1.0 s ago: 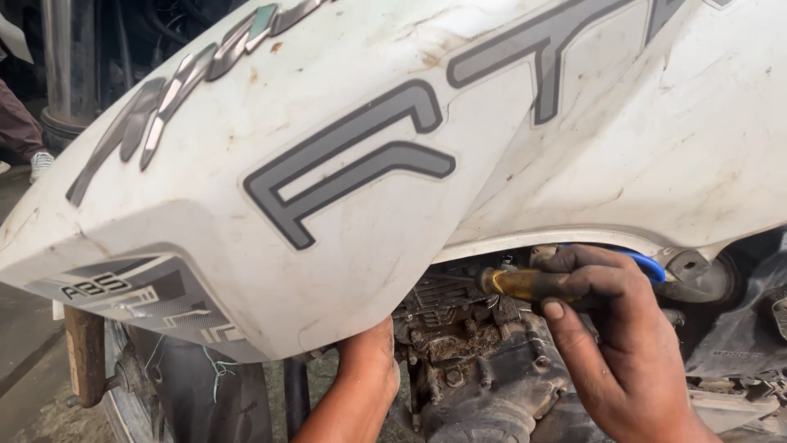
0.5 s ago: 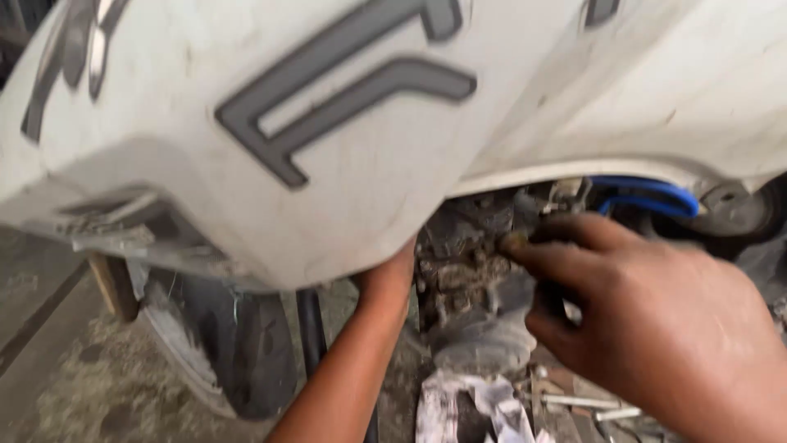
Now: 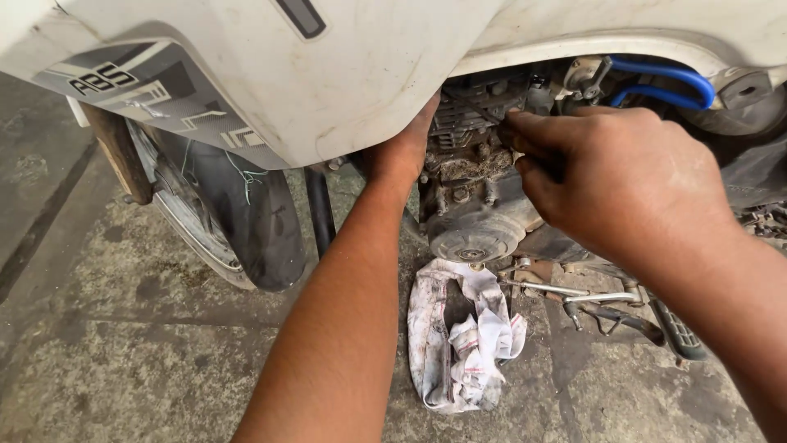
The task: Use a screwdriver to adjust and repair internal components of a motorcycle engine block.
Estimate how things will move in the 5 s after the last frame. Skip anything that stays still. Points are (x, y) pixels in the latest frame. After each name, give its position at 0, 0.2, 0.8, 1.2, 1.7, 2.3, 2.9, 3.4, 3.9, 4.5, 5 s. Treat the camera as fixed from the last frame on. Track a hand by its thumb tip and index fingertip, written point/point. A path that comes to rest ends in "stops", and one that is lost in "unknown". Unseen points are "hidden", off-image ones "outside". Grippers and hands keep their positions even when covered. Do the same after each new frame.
screwdriver with a yellow and black handle: (510, 130) (509, 133) (480, 150) (479, 153) (472, 109) (440, 151) (440, 164) (449, 170) (450, 169) (453, 175) (471, 152)
left hand: (439, 89)/(413, 77) (441, 89)/(408, 78) (430, 93)/(398, 84) (413, 135)/(400, 136) (426, 103)/(393, 95) (424, 94)/(400, 81) (427, 78)/(395, 76) (413, 90)/(384, 81) (419, 87)/(370, 69) (427, 71)/(385, 40) (433, 56)/(386, 33)
right hand: (528, 166)/(522, 126) (530, 171)/(528, 131) (481, 199)/(482, 143) (487, 232)/(488, 153) (526, 171)/(490, 121) (435, 219)/(434, 166) (443, 222)/(433, 157) (475, 247)/(453, 168) (461, 235)/(457, 167) (441, 234)/(473, 150) (476, 212)/(490, 132)

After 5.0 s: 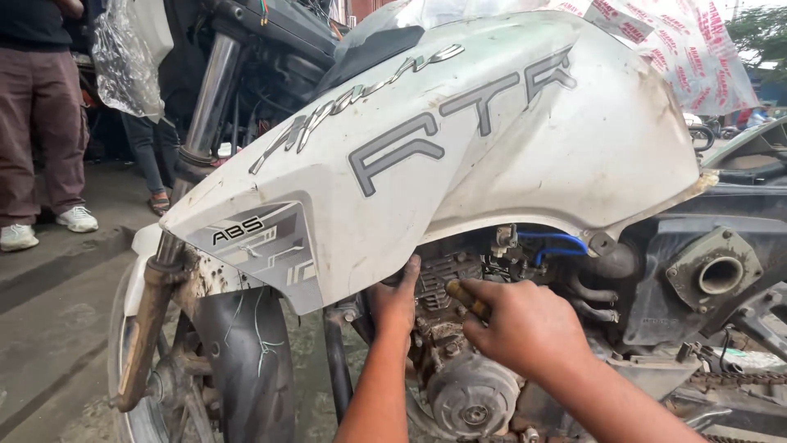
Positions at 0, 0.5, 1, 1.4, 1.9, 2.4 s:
screwdriver with a yellow and black handle: (459, 292) (477, 274) (501, 271) (479, 278) (497, 285) (477, 274)
left hand: (420, 260)/(387, 255) (431, 274)/(375, 259) (432, 274)/(374, 260) (436, 275)/(375, 267) (444, 267)/(362, 272) (441, 267)/(365, 268)
right hand: (471, 325)/(466, 282) (487, 307)/(484, 277) (515, 293)/(511, 260) (492, 309)/(484, 275) (517, 323)/(500, 273) (506, 310)/(476, 267)

